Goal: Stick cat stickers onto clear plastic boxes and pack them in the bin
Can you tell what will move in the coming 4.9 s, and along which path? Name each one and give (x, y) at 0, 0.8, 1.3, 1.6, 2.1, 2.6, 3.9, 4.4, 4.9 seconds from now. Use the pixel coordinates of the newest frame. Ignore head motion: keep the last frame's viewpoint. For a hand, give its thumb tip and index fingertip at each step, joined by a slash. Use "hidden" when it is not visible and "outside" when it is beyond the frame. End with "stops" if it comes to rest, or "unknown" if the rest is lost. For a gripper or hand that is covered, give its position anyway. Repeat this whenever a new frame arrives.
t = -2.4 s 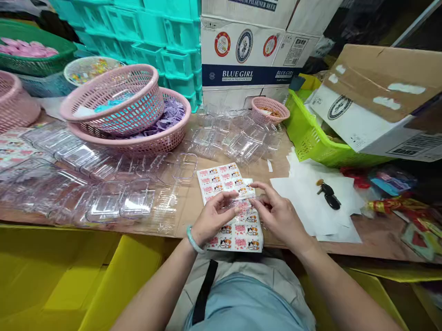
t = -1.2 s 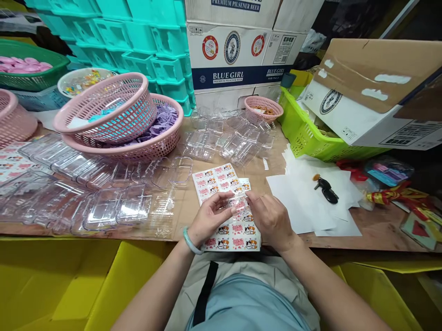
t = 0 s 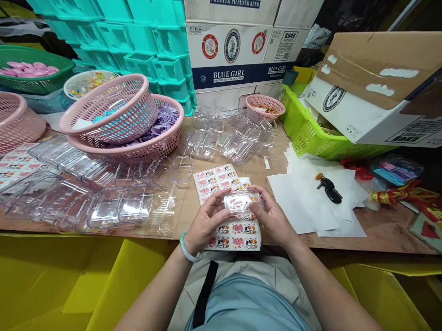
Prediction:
clear plastic box: (240, 201) (241, 204) (239, 205) (234, 200) (237, 204) (236, 200) (243, 193) (241, 189) (240, 198)
left hand: (230, 211)/(231, 190) (235, 218)/(233, 193) (238, 217)/(234, 194) (237, 212)/(228, 191) (243, 218)/(233, 197) (241, 212)/(231, 193) (244, 210)/(245, 200) (244, 203)/(227, 169) (242, 207)/(227, 175)
right hand: (249, 204)/(248, 188) (260, 210)/(253, 189) (259, 198)/(254, 189) (262, 199)/(260, 191) (257, 195)/(256, 197) (263, 196)/(261, 197) (256, 199)/(256, 197) (250, 192)/(246, 189) (256, 190)/(251, 182)

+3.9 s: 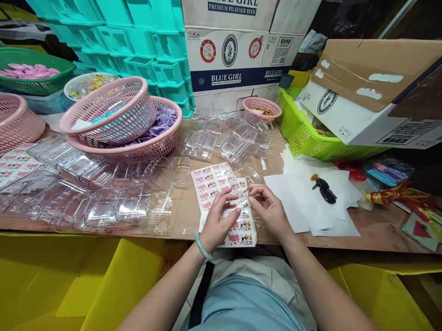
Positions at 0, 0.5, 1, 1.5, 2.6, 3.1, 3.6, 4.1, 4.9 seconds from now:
clear plastic box: (238, 193) (236, 188) (234, 197) (233, 199) (228, 195) (227, 198) (225, 194) (238, 207) (224, 206)
left hand: (239, 209)/(240, 199) (238, 202)/(222, 169) (236, 205)/(222, 175) (232, 199)/(221, 178) (236, 207)/(228, 186) (230, 208)/(227, 186) (231, 198)/(229, 194) (250, 207)/(235, 179) (216, 206)/(221, 194)
right hand: (251, 198)/(251, 196) (243, 192)/(240, 188) (249, 189)/(244, 182) (245, 196)/(246, 200) (241, 203)/(240, 203) (252, 186)/(257, 188) (250, 184)/(255, 187) (265, 174)/(262, 177) (231, 201)/(233, 208)

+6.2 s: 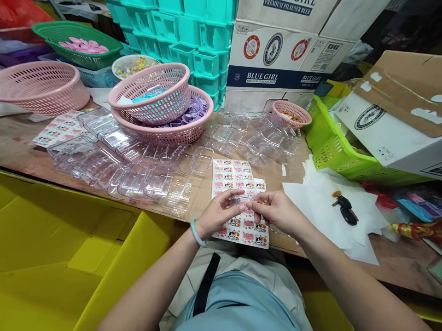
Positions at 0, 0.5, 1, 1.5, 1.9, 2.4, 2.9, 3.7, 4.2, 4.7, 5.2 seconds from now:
clear plastic box: (241, 201) (246, 198) (251, 203) (300, 183) stops
cat sticker sheet: (232, 183) (232, 183) (232, 183) (232, 183) (235, 186) (241, 185) (242, 185) (244, 187) (241, 188) (260, 190) (261, 200)
left hand: (245, 206)/(246, 193) (247, 205)/(242, 192) (248, 210)/(239, 189) (256, 213)/(256, 194) (222, 189)/(208, 175) (235, 203)/(240, 206) (241, 206)/(243, 211) (243, 209)/(241, 211) (242, 205)/(243, 210) (238, 205)/(236, 201) (260, 197)/(257, 185)
right hand: (246, 202)/(251, 213) (260, 198)/(255, 194) (253, 199)/(272, 182) (295, 191)/(311, 180) (234, 218)/(238, 190) (234, 206)/(229, 198) (239, 205)/(237, 197) (250, 192)/(244, 195) (240, 204)/(233, 201) (266, 192)/(266, 181) (287, 175)/(281, 176)

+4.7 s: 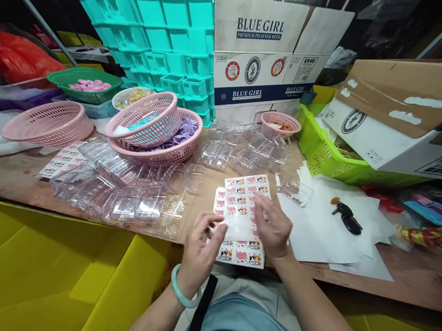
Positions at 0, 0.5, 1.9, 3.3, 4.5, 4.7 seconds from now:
clear plastic box: hidden hidden (238, 216) (234, 217) (284, 222) (307, 214)
cat sticker sheet: (247, 206) (249, 216) (244, 215) stops
left hand: (224, 224)/(224, 219) (248, 213)/(246, 200) (230, 217)/(229, 200) (227, 216)/(231, 202) (248, 229)/(247, 209) (221, 210)/(219, 205)
right hand: (254, 207)/(253, 195) (273, 188)/(269, 188) (253, 214)/(251, 207) (237, 214)/(244, 229) (296, 231)/(296, 213) (304, 228)/(314, 211)

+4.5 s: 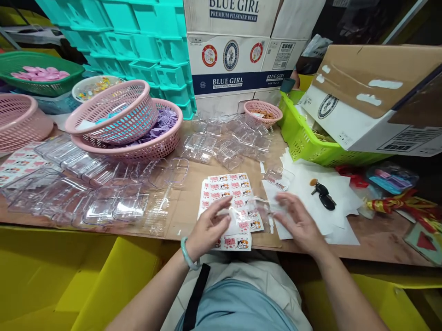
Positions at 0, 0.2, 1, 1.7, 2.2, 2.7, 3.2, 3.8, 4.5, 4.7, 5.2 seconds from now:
clear plastic box: (266, 206) (286, 196) stops
clear plastic box: hidden hidden hidden hidden hidden hidden hidden (245, 165) (231, 202) (229, 194) (224, 203)
cat sticker sheet: (233, 202) (233, 202) (231, 203) (230, 201) (230, 211) (227, 217) stops
stack of clear plastic boxes: hidden hidden (250, 143) (250, 143) (250, 143) (258, 141) (243, 149) (245, 156) stops
short stack of clear plastic boxes: hidden hidden (228, 154) (228, 154) (228, 154) (228, 154) (217, 159) (217, 161) stops
left hand: (232, 216)/(231, 198) (206, 202)/(203, 197) (222, 213)/(220, 215) (217, 219)/(215, 213) (225, 198)/(227, 200) (229, 197)/(233, 195) (239, 178)/(226, 161) (237, 172)/(242, 153) (223, 208)/(226, 186) (213, 197)/(213, 190) (215, 201)/(217, 190)
right hand: (278, 213)/(277, 196) (285, 209)/(293, 193) (238, 226)/(229, 209) (245, 187)/(237, 187) (230, 212)/(233, 188) (273, 148)/(275, 128) (256, 150)/(254, 134) (247, 182)/(267, 145) (236, 216)/(232, 168) (239, 185)/(241, 172) (230, 201)/(235, 210)

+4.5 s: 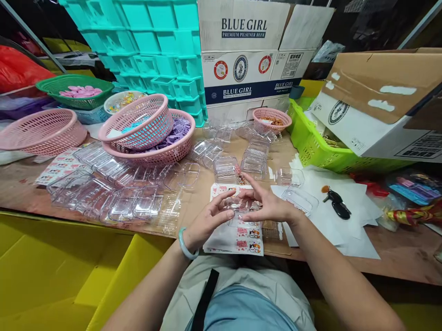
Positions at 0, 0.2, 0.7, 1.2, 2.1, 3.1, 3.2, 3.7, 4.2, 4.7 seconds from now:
clear plastic box: (240, 205) (237, 197) (233, 206) (231, 206) (241, 204) (298, 192) stops
left hand: (233, 210)/(235, 190) (223, 200)/(222, 193) (224, 204)/(226, 194) (224, 205)/(226, 194) (233, 211)/(228, 198) (219, 214)/(213, 200) (220, 216)/(217, 208) (223, 215)/(226, 215) (225, 221)/(227, 219) (224, 222)/(228, 220)
right hand: (244, 219)/(241, 173) (248, 189)/(250, 176) (238, 204)/(243, 213) (234, 205)/(241, 215) (242, 211)/(261, 187) (222, 231)/(223, 206) (222, 232)/(223, 206) (221, 214)/(216, 210) (222, 220)/(219, 214) (221, 223)/(218, 212)

